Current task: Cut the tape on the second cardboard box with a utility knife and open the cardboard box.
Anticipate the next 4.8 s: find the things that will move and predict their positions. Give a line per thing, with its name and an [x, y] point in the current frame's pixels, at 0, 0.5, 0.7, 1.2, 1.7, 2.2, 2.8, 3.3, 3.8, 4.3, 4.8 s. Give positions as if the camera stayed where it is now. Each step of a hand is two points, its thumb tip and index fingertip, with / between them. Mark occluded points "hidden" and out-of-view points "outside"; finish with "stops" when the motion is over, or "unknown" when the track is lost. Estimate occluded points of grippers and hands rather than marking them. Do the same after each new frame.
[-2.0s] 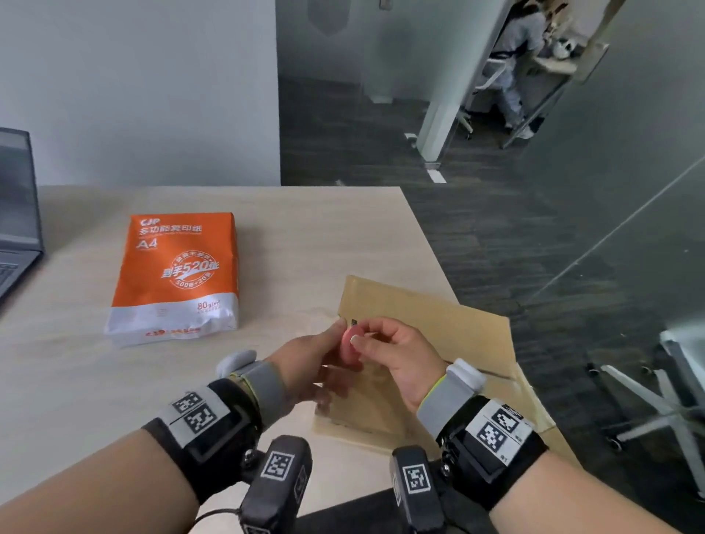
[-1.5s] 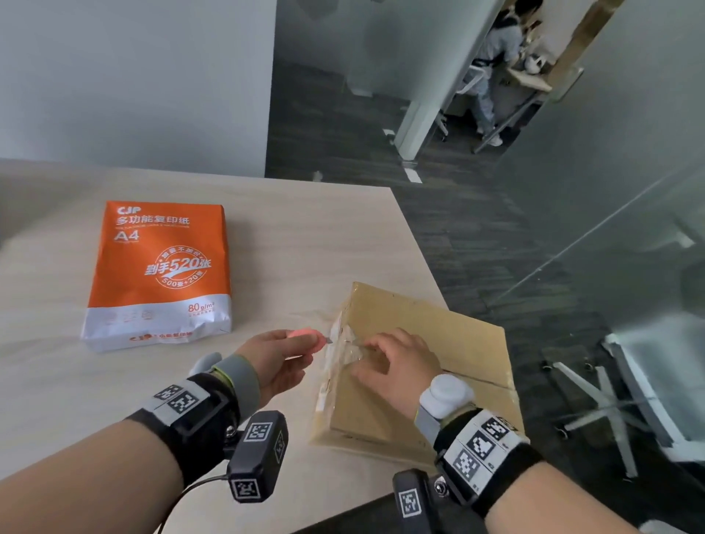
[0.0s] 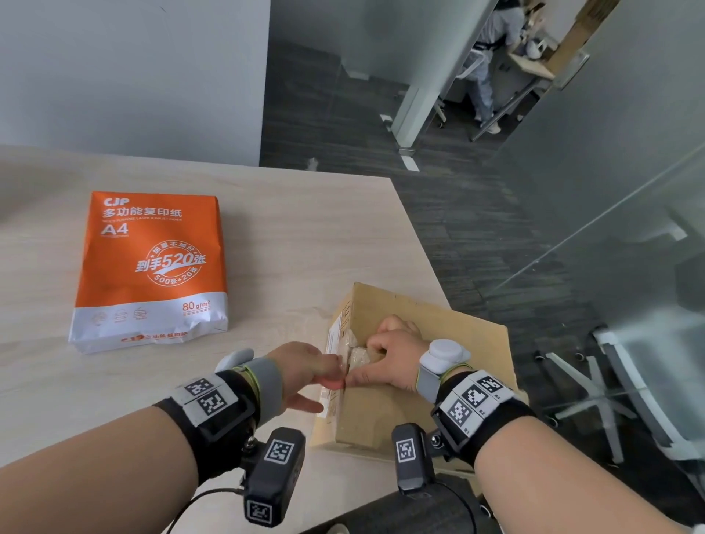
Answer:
small pink utility knife: [333, 381] [315, 336] [313, 338] [326, 340] [330, 361] [327, 373] [242, 394] [259, 409] [279, 428] [304, 452] [304, 452]
brown cardboard box: [419, 374] [405, 390] [403, 389] [404, 389] [404, 389] [404, 390] [399, 389] [408, 391] [466, 430] [469, 474] [502, 458]
left hand: [338, 376]/[334, 374] [321, 328]/[315, 330] [321, 330]/[313, 332] [332, 334]/[326, 336] [335, 354]/[330, 355] [328, 373]/[320, 370] [263, 394]/[237, 391] [296, 345]/[298, 344] [464, 411]/[441, 411] outside/[459, 473] [418, 521]/[387, 433]
right hand: [344, 379]/[385, 365] [363, 371]/[364, 301] [358, 376]/[362, 297] [366, 377]/[362, 300] [370, 377]/[361, 300] [371, 376]/[363, 299] [364, 376]/[361, 299] [377, 360]/[378, 322] [497, 396]/[486, 395] outside/[468, 468] [565, 475]/[555, 451]

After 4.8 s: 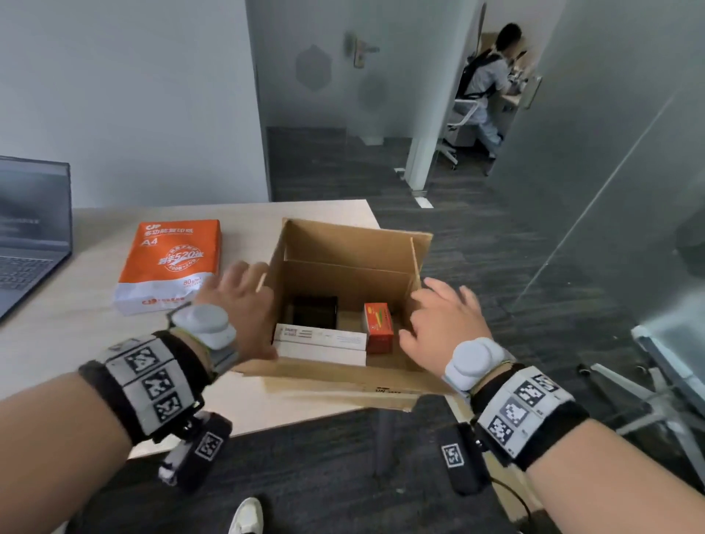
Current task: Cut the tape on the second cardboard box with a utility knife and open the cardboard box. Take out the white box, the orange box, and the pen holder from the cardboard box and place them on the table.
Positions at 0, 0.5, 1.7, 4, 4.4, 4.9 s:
brown cardboard box: [344, 314] [346, 333] [315, 250] [320, 243] stops
bunch of long white boxes: [321, 345] [321, 345] [321, 345] [313, 197] [316, 188] [221, 151]
small orange box: [378, 327] [378, 327] [378, 327] [317, 328] [324, 321] [320, 265]
left hand: [280, 353]/[267, 303] [290, 397]/[271, 363] [292, 293]/[276, 255] [322, 262]/[299, 230] [323, 240]/[302, 218] [229, 202]/[198, 176]
right hand: [401, 330]/[414, 329] [399, 400]/[426, 385] [277, 314]/[289, 318] [332, 291]/[331, 288] [337, 288]/[332, 281] [306, 241]/[311, 239]

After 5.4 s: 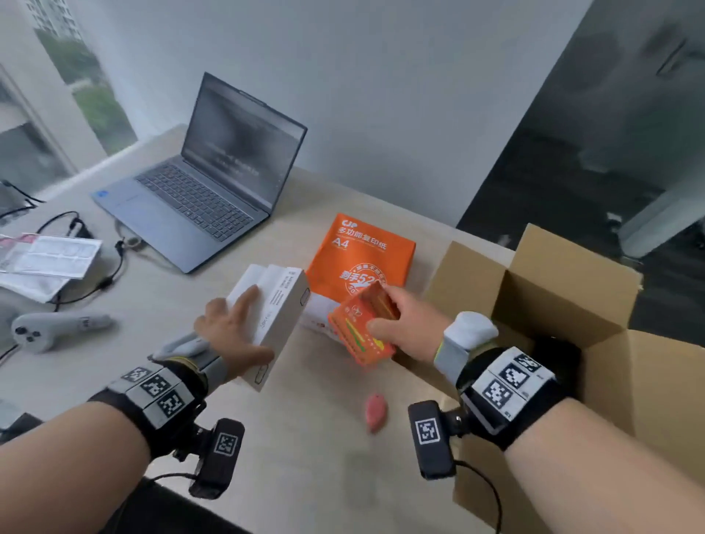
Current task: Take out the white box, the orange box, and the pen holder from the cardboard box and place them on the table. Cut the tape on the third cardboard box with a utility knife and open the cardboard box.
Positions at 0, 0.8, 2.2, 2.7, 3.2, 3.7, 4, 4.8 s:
brown cardboard box: [556, 363] [556, 363] [556, 363] [556, 363] [556, 363] [556, 363] [556, 363] [612, 330]
bunch of long white boxes: [264, 319] [236, 335] stops
small orange box: [365, 324] [312, 357] stops
black mesh pen holder: [556, 361] [556, 361] [540, 334] [359, 323] [276, 406] [268, 397] stops
left hand: [270, 356]/[257, 291] [248, 369]/[224, 298] [534, 429]/[499, 373] [363, 358]/[326, 260] [274, 439]/[269, 374] [312, 393]/[311, 353] [403, 396]/[394, 398] [617, 458]/[547, 357]
right hand: [366, 326]/[369, 306] [294, 313]/[299, 303] [595, 333]/[572, 320] [396, 315]/[389, 325] [321, 378]/[323, 392] [374, 339]/[367, 348] [486, 441]/[499, 404] [668, 433]/[661, 411]

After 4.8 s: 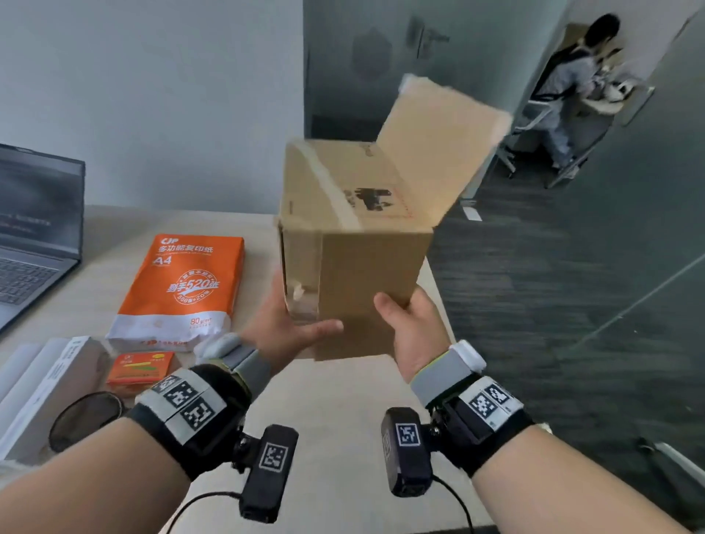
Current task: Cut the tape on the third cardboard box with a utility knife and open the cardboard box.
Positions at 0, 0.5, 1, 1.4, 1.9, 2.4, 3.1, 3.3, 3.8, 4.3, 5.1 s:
small pink utility knife: [229, 393] [229, 393] [229, 393] [232, 392] [259, 368] [373, 352] [418, 350] [407, 338] [384, 301] [381, 302] [397, 339]
brown cardboard box: [363, 242] [405, 314] [409, 350] [408, 338] [408, 338] [413, 387] [395, 385] [382, 385] [370, 376] [367, 369] [381, 380]
left hand: [344, 322]/[302, 276] [415, 370]/[420, 298] [403, 383]/[411, 343] [247, 389]/[238, 382] [273, 359]/[264, 371] [374, 354]/[374, 342] [339, 312]/[347, 303] [360, 315]/[351, 286] [368, 322]/[355, 300] stops
right hand: [374, 291]/[375, 280] [424, 384]/[407, 410] [431, 363]/[419, 363] [385, 357]/[385, 331] [385, 360]/[383, 333] [400, 390]/[396, 370] [422, 350]/[412, 350] [403, 327]/[400, 340] [379, 295]/[371, 299] [375, 294]/[368, 299] [399, 339]/[401, 349]

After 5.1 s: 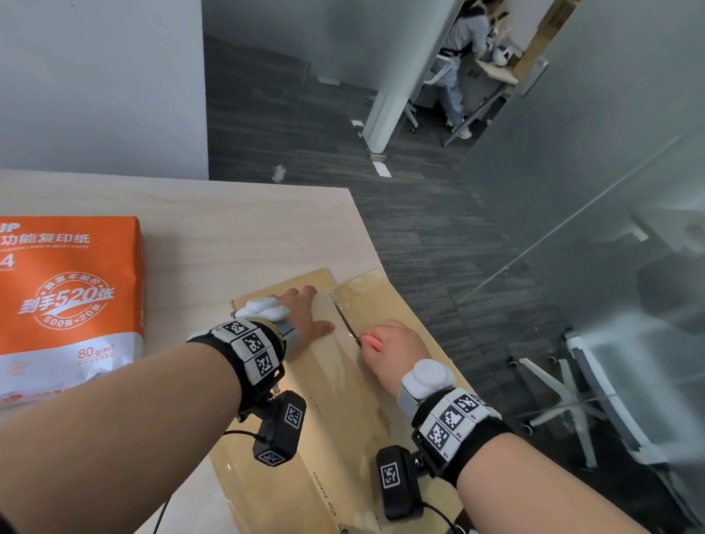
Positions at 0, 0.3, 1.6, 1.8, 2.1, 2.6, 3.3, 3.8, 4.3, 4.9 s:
small pink utility knife: [370, 342] [389, 369] [486, 489] [517, 462] [505, 448] [491, 459] [483, 467] [477, 477] [492, 455] [485, 437]
brown cardboard box: [352, 385] [358, 389] [412, 427] [412, 434] [420, 432] [437, 433] [439, 434] [433, 431] [421, 425] [419, 426]
left hand: [333, 322]/[310, 297] [330, 320]/[308, 296] [427, 462]/[421, 388] [447, 463]/[434, 399] [466, 490]/[460, 424] [475, 516]/[457, 437] [470, 515]/[458, 438] [462, 493]/[458, 436] [437, 451]/[435, 432] [435, 454]/[442, 421]
right hand: [374, 343]/[382, 358] [392, 372]/[400, 384] [481, 485]/[492, 503] [510, 457]/[500, 458] [499, 441]/[492, 439] [482, 449]/[483, 449] [477, 459]/[478, 459] [473, 475]/[475, 472] [491, 451]/[488, 446] [481, 429]/[482, 426]

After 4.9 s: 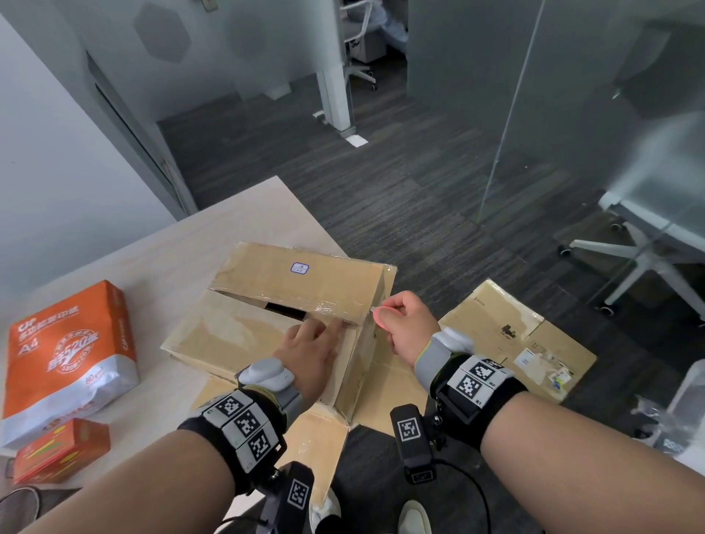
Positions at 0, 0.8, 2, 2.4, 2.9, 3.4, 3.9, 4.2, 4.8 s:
small pink utility knife: [386, 316] [377, 327] [274, 324] [183, 333] [177, 326] [205, 325] [205, 329] [203, 343] [190, 324]
brown cardboard box: [294, 327] [294, 327] [294, 342] [231, 346] [239, 345] [240, 342] [242, 341] [246, 343] [256, 346]
left hand: [334, 347]/[340, 319] [332, 346]/[343, 317] [238, 355]/[230, 337] [169, 319]/[199, 342] [181, 325]/[179, 324] [207, 325]/[205, 324] [207, 326]/[201, 325] [206, 338]/[197, 337] [192, 319]/[184, 323]
right hand: [377, 311]/[381, 309] [369, 325]/[373, 324] [270, 318]/[272, 316] [186, 321]/[187, 314] [206, 376]/[236, 327] [209, 384]/[242, 338] [209, 384]/[243, 342] [212, 386]/[245, 342] [239, 325]/[241, 287]

